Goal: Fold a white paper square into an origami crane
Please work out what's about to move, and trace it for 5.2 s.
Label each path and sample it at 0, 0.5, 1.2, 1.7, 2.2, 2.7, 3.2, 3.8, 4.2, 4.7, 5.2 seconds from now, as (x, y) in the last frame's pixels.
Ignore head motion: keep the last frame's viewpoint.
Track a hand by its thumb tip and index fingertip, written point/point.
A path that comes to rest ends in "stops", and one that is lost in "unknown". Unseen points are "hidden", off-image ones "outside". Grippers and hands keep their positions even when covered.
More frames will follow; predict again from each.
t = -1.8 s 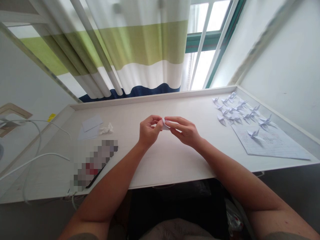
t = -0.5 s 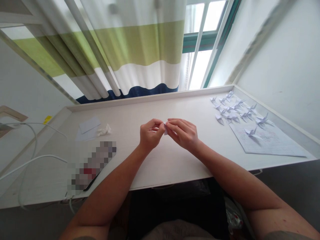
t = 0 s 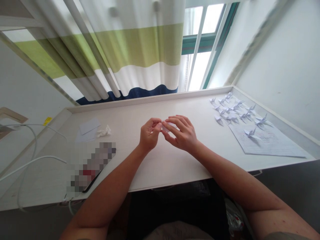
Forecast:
small folded white paper: (162, 127) (166, 128) (167, 125) (168, 123) (168, 124) (167, 124) (167, 122) (171, 124) (172, 123) stops
left hand: (162, 123)/(162, 125) (163, 124)/(163, 124) (166, 123)/(166, 122) (166, 127)/(170, 123) (166, 127)/(171, 125) (167, 122)/(166, 124) (162, 117)/(164, 123) (168, 124)/(165, 123) (169, 127)/(167, 122) stops
right hand: (164, 131)/(159, 125) (168, 124)/(167, 124) (171, 123)/(169, 123) (171, 127)/(168, 127) (172, 125)/(166, 127) (169, 121)/(170, 125) (169, 119)/(170, 122) (171, 119)/(173, 117) (172, 118)/(173, 116) (171, 119)/(172, 116) (169, 124)/(171, 115)

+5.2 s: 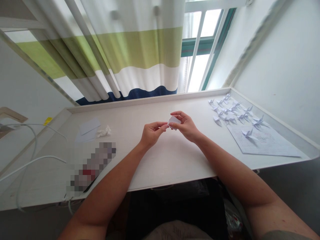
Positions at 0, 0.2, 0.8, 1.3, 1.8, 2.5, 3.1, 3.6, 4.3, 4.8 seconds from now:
small folded white paper: (173, 122) (173, 123) (168, 130) (165, 134) (165, 134) (165, 133) (166, 132) (166, 131) (165, 130) (164, 129)
left hand: (168, 126)/(168, 124) (169, 126)/(167, 126) (166, 128)/(164, 133) (161, 132)/(162, 135) (163, 134)/(163, 137) (163, 135)/(162, 137) (165, 135)/(163, 138) (162, 133)/(162, 135) (162, 131)/(161, 130) (166, 134)/(162, 128)
right hand: (168, 124)/(170, 116) (168, 125)/(170, 117) (168, 125)/(169, 124) (167, 137)/(167, 137) (169, 133)/(167, 135) (167, 133)/(168, 135) (169, 132)/(168, 134) (168, 131)/(170, 133) (168, 131)/(169, 129) (168, 130)/(166, 128)

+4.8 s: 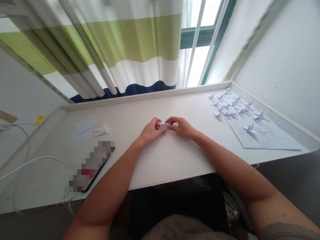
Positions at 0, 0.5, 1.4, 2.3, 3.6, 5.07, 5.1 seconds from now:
left hand: (166, 130)/(162, 125) (171, 125)/(166, 123) (170, 125)/(168, 122) (172, 125)/(168, 124) (172, 124)/(170, 125) stops
right hand: (168, 126)/(165, 125) (166, 122)/(166, 120) (169, 121)/(170, 122) (168, 125)/(169, 126) (167, 123)/(172, 119) (167, 122)/(170, 125) (167, 122)/(171, 125)

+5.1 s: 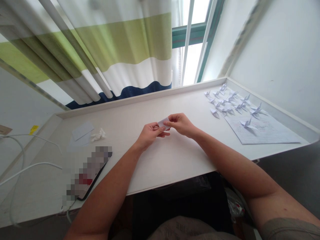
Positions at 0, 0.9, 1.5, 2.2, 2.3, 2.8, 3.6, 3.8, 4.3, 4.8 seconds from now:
right hand: (162, 123)/(167, 126) (164, 121)/(163, 119) (164, 123)/(165, 124) (162, 124)/(168, 122) (162, 123)/(168, 121) (162, 123)/(165, 121) (162, 122)/(167, 119) (162, 122)/(166, 118) (165, 118)/(169, 116) (167, 121)/(166, 114)

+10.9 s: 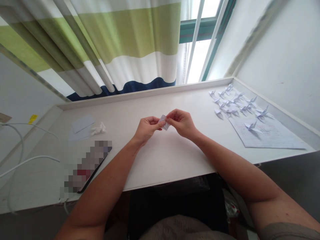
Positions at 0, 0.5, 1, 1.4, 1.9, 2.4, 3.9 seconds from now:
left hand: (168, 122)/(164, 123) (170, 126)/(161, 119) (170, 122)/(170, 128) (170, 120)/(170, 125) (172, 120)/(171, 123) (172, 120)/(169, 127) (171, 121)/(168, 123)
right hand: (164, 118)/(168, 120) (163, 123)/(164, 119) (166, 116)/(170, 113) (167, 116)/(168, 111) (167, 114)/(169, 110) (167, 114)/(170, 110) (166, 115)/(169, 122)

